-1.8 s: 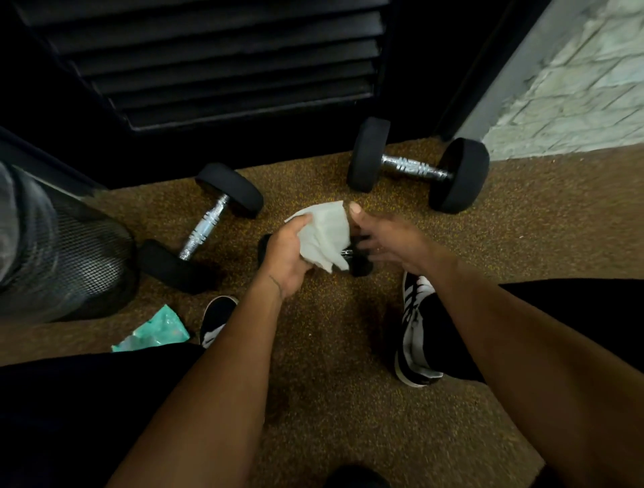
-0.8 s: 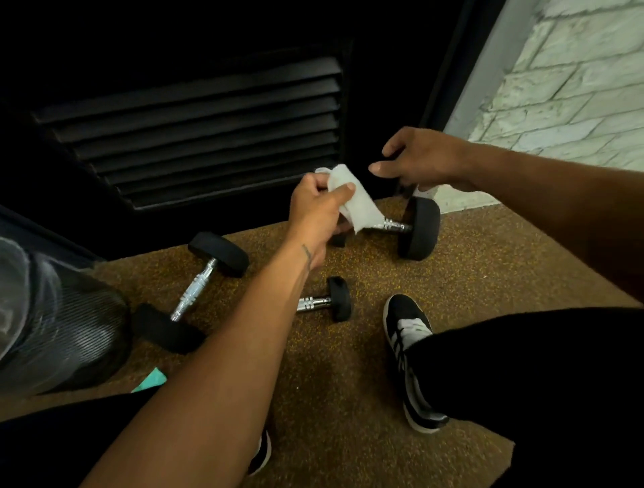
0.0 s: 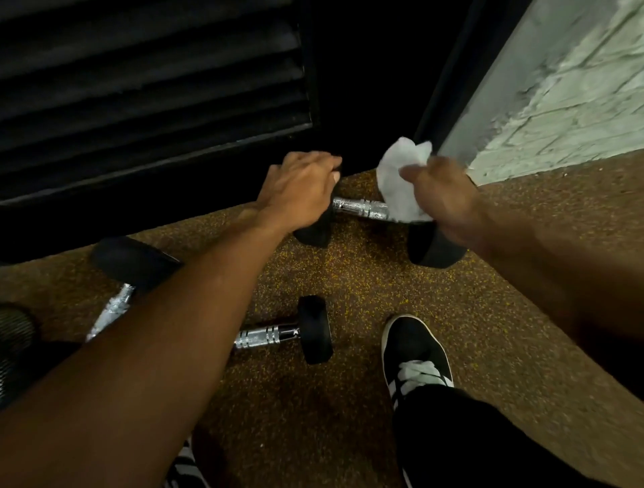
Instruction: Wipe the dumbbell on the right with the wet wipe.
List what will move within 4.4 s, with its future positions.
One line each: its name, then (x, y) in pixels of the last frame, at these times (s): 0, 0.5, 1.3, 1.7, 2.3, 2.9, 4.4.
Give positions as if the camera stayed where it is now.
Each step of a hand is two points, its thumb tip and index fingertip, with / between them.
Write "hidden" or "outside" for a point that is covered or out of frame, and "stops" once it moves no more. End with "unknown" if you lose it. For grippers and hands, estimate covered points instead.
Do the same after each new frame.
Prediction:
white wet wipe: (401, 179) (363, 204) (359, 203) (348, 195) (363, 213) (376, 222) (392, 216)
left hand: (336, 172)/(340, 156) (334, 205)/(331, 162) (331, 265)/(328, 188) (329, 267)/(329, 190) (321, 253)/(329, 182) (326, 261)/(330, 184) (329, 259)/(331, 183)
right hand: (404, 167)/(400, 166) (368, 223)/(366, 188) (353, 196)/(356, 200) (359, 194)/(360, 202) (370, 229)/(372, 194) (370, 246)/(382, 211) (376, 229)/(395, 198)

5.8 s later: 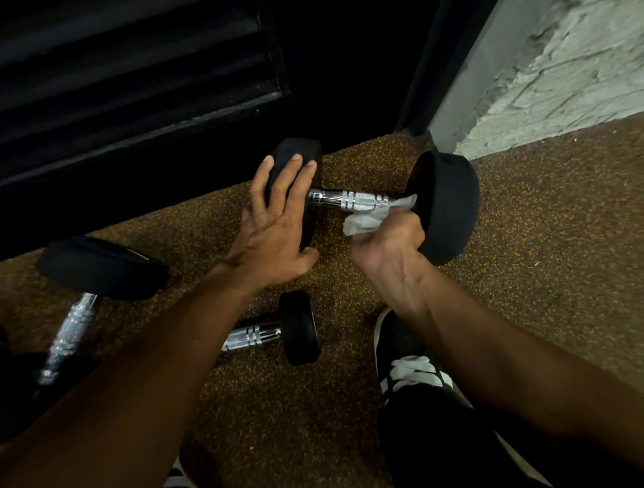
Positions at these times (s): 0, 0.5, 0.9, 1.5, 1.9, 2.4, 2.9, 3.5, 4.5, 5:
white wet wipe: (374, 216) (341, 219) (342, 228) (352, 195) (358, 191) (363, 206) (357, 199) (347, 210) (372, 238) (371, 222)
large black dumbbell with chrome handle: (363, 201) (363, 201) (364, 201) (361, 208) (362, 210) (363, 206) (362, 209) (360, 217) (359, 242) (358, 227)
left hand: (313, 252)/(307, 165) (314, 246)/(307, 163) (312, 251)/(304, 165) (317, 259)/(306, 172) (320, 266)/(304, 181) (318, 265)/(305, 177) (316, 267)/(304, 180) (325, 260)/(298, 192) (305, 292)/(304, 223) (310, 261)/(309, 188)
right hand: (387, 216)/(372, 199) (345, 216)/(331, 206) (352, 220)/(335, 211) (344, 184)/(343, 193) (349, 188)/(349, 193) (359, 225)/(374, 193) (332, 227)/(333, 193) (334, 193)/(337, 201) (349, 260)/(358, 221) (354, 241)/(366, 200)

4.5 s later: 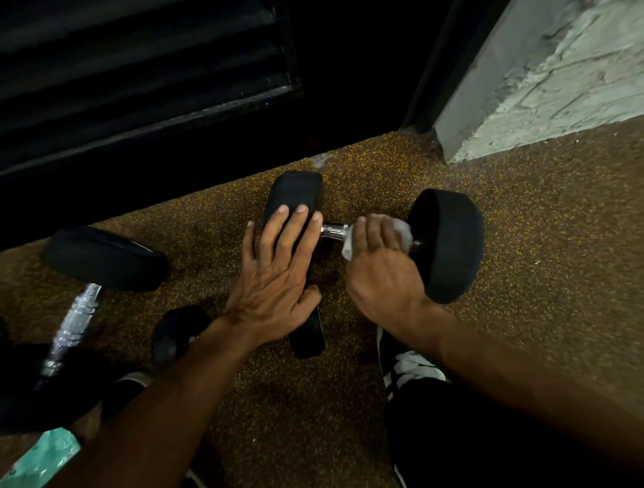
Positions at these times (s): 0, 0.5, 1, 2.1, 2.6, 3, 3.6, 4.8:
white wet wipe: (378, 233) (377, 217) (385, 217) (338, 198) (380, 213) (307, 177) hidden hidden
large black dumbbell with chrome handle: (366, 236) (365, 221) (367, 209) (370, 191) stops
left hand: (311, 285)/(311, 217) (317, 255)/(317, 182) (325, 224)/(322, 152) (328, 159)/(335, 127) (270, 162)/(280, 135) (259, 182)/(262, 173) unknown
right hand: (355, 255)/(365, 216) (360, 236)/(372, 195) (365, 253)/(382, 206) (341, 202)/(328, 200) (396, 191)/(366, 188) (301, 128)/(276, 116) unknown

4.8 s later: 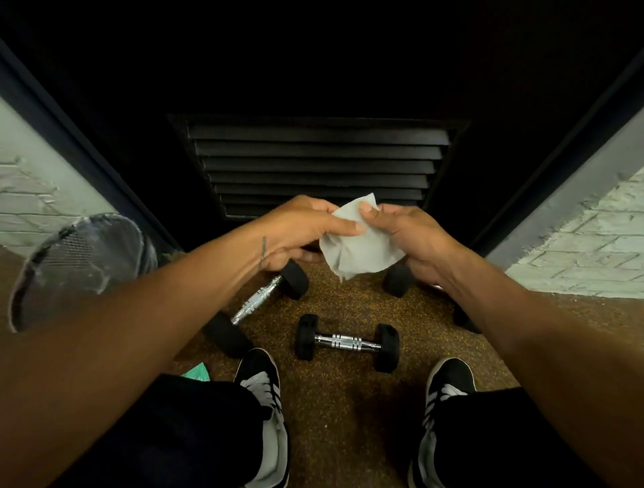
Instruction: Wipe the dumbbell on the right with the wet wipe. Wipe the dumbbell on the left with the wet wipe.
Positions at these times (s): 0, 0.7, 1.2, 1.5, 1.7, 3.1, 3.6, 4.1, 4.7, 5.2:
white wet wipe: (358, 241) (282, 253) (276, 290) (274, 299) (242, 282) (258, 293) (254, 296) (256, 294) (256, 286) (266, 305)
left hand: (359, 236)/(356, 223) (279, 243)/(290, 238) (242, 276)/(242, 284) (246, 342)/(214, 295) (244, 347)/(210, 291) (246, 347)/(210, 291) (243, 345)/(211, 290) (242, 346)/(212, 289) (233, 333)/(202, 287) (249, 349)/(210, 301)
right hand: (357, 208)/(352, 220) (260, 282)/(279, 221) (276, 278)/(273, 280) (266, 294)/(269, 294) (245, 288)/(239, 273) (268, 296)/(260, 281) (264, 308)/(256, 288) (264, 309)/(260, 285) (256, 286)/(259, 286) (262, 309)/(261, 298)

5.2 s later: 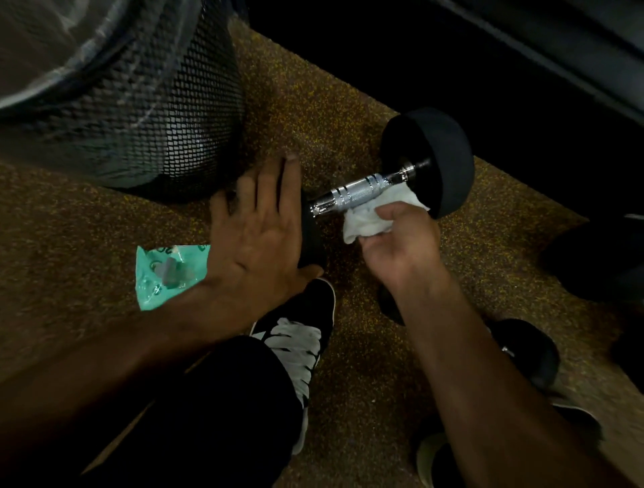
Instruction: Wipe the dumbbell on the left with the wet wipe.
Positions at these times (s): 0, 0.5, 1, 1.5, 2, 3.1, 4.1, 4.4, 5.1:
white wet wipe: (377, 211) (416, 207) (365, 227) (365, 210) (337, 222) (389, 220) (373, 166) (357, 185) (370, 126)
large black dumbbell with chrome handle: (359, 191) (367, 209) (367, 219) (366, 216) (366, 215) (376, 235) (348, 171) (350, 168) (344, 160)
left hand: (321, 274)/(286, 157) (348, 290)/(292, 182) (352, 294)/(290, 174) (347, 282)/(293, 162) (348, 283)/(301, 161) (355, 316)/(317, 188) (314, 245)/(272, 120) (314, 244)/(274, 128) (310, 227)/(268, 119)
right hand: (367, 213)/(372, 192) (413, 205)/(404, 203) (393, 235)/(373, 208) (381, 228)/(372, 189) (337, 248)/(336, 242) (403, 240)/(395, 192) (362, 188)/(379, 154) (358, 183)/(348, 173) (379, 154)/(373, 112)

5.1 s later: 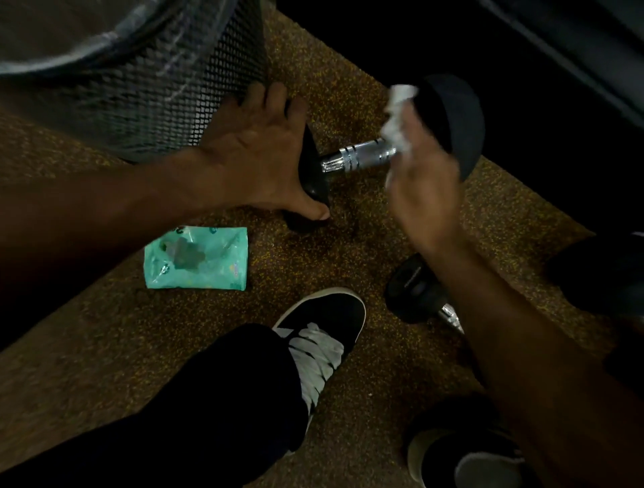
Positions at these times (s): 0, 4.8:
white wet wipe: (397, 123) (348, 170)
right hand: (404, 151)/(401, 108) (343, 177)/(342, 158)

